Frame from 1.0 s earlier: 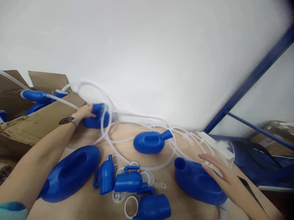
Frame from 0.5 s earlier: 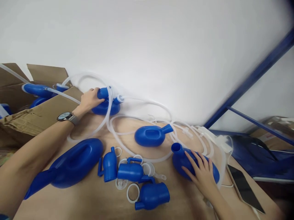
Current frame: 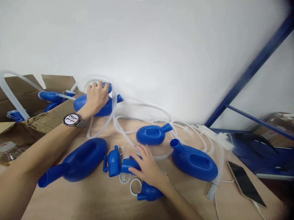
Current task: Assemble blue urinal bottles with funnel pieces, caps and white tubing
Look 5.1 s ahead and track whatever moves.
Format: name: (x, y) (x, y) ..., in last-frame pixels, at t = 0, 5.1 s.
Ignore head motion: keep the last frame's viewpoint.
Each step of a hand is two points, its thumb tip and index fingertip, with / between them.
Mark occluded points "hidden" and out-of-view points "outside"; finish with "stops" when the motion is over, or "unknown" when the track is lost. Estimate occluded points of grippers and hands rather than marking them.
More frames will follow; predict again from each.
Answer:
blue funnel piece with handle: (151, 191) (143, 166)
blue funnel piece with handle: (130, 165) (128, 151)
right hand: (130, 168)/(128, 153) (146, 176)/(142, 161)

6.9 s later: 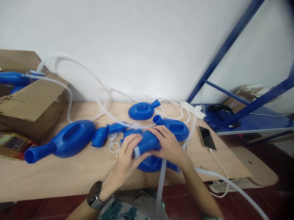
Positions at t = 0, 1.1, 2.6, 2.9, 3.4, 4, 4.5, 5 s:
blue funnel piece with handle: (147, 142) (147, 135) (155, 172) (156, 168) (149, 151) (146, 152) stops
white corrugated tube: (225, 180) (210, 179) (242, 196) (238, 194) (235, 196) (238, 201) stops
translucent cap with ring: (136, 152) (129, 136) (111, 170) (114, 144) (114, 144) (115, 143) (115, 141) (119, 140)
left hand: (146, 151)/(142, 138) (108, 131)/(112, 134) (116, 176)/(100, 180) (114, 139)/(113, 139) (113, 152)/(116, 150) (111, 152)/(119, 148) (113, 140)/(113, 137) (116, 138)/(116, 138)
right hand: (146, 148)/(145, 129) (143, 142)/(149, 125) (158, 183)/(155, 155) (154, 181)/(157, 153) (147, 164)/(154, 142) (145, 166)/(151, 142) stops

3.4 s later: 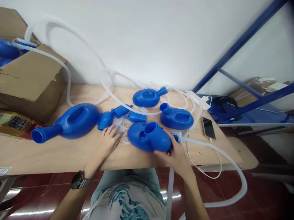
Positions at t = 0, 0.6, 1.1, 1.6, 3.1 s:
blue funnel piece with handle: (158, 137) (154, 138) (153, 139) (153, 138) (123, 139)
white corrugated tube: (243, 180) (246, 184) (247, 184) (246, 184) (252, 189)
translucent cap with ring: (119, 128) (120, 128) (122, 126) (126, 126) hidden
left hand: (119, 136)/(121, 135) (117, 136)/(124, 132) (121, 125)/(120, 122) (124, 124)/(122, 123) (125, 142)/(115, 125)
right hand: (155, 149)/(162, 129) (153, 150)/(160, 129) (153, 152)/(159, 129) (152, 151)/(160, 130) (142, 141)/(143, 135)

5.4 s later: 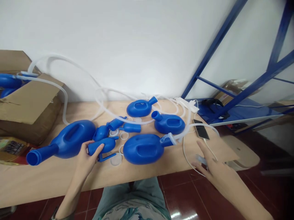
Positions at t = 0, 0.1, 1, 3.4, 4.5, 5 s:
blue urinal bottle: (143, 149) (143, 149) (146, 146) (146, 138) (144, 138) (144, 141)
blue funnel piece with handle: (102, 146) (106, 145) (108, 148) stops
white corrugated tube: (214, 130) (220, 134) (213, 125) (267, 30) (176, 99) (173, 119)
white plastic ring: (172, 139) (172, 139) (172, 139) (172, 139) hidden (168, 132)
left hand: (104, 142)/(94, 141) (107, 142)/(100, 140) (147, 151)/(144, 137) (140, 139)/(146, 131) (141, 138)/(146, 129) (140, 137)/(142, 130)
right hand: (193, 159)/(196, 143) (193, 156)/(196, 140) (159, 139)/(160, 141) (181, 21)/(184, 19) (132, 95)/(131, 90) (161, 131)/(161, 126)

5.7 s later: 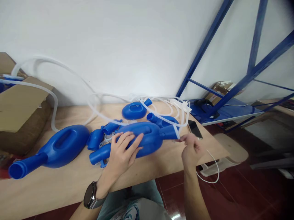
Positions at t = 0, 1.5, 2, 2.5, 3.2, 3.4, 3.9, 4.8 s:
blue urinal bottle: (142, 139) hidden (61, 106) (67, 109) (74, 113) stops
white plastic ring: (177, 132) (133, 141) (127, 150) (130, 145) (137, 141) (137, 141) (137, 141) (138, 143)
blue funnel piece with handle: (127, 129) (127, 129) (127, 129) (127, 129) (127, 129) (129, 130) (131, 136) (130, 137)
right hand: (190, 132)/(185, 142) (133, 145)/(132, 145) (125, 156)/(122, 149) (128, 147)/(126, 138) (137, 125)/(135, 125) (134, 127)/(134, 127) (142, 130)/(135, 127) (140, 147)/(139, 146)

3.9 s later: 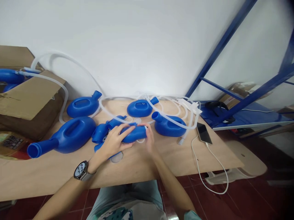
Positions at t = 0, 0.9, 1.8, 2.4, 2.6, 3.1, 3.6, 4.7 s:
white plastic ring: (141, 140) (142, 142) (151, 141) (156, 119) (154, 120) hidden hidden (153, 116)
blue urinal bottle: (170, 126) (170, 126) (170, 126) (169, 128) (167, 128) (165, 133) (165, 135) (170, 130)
blue funnel piece with handle: (135, 134) (133, 135) (141, 129) (141, 129) (141, 129) (141, 129) (141, 129) (117, 123)
left hand: (133, 140)/(135, 126) (133, 140)/(133, 130) (152, 141)/(151, 142) (161, 123)/(158, 117) (158, 127)/(158, 118) (163, 127)/(166, 120) (161, 122)/(163, 124) (122, 129)/(116, 117)
right hand: (146, 128)/(139, 125) (143, 146)/(142, 145) (161, 136)/(158, 133) (169, 121)/(171, 116) (167, 123)/(169, 119) (163, 129)/(166, 124) (163, 131)/(166, 126) (141, 128)/(138, 128)

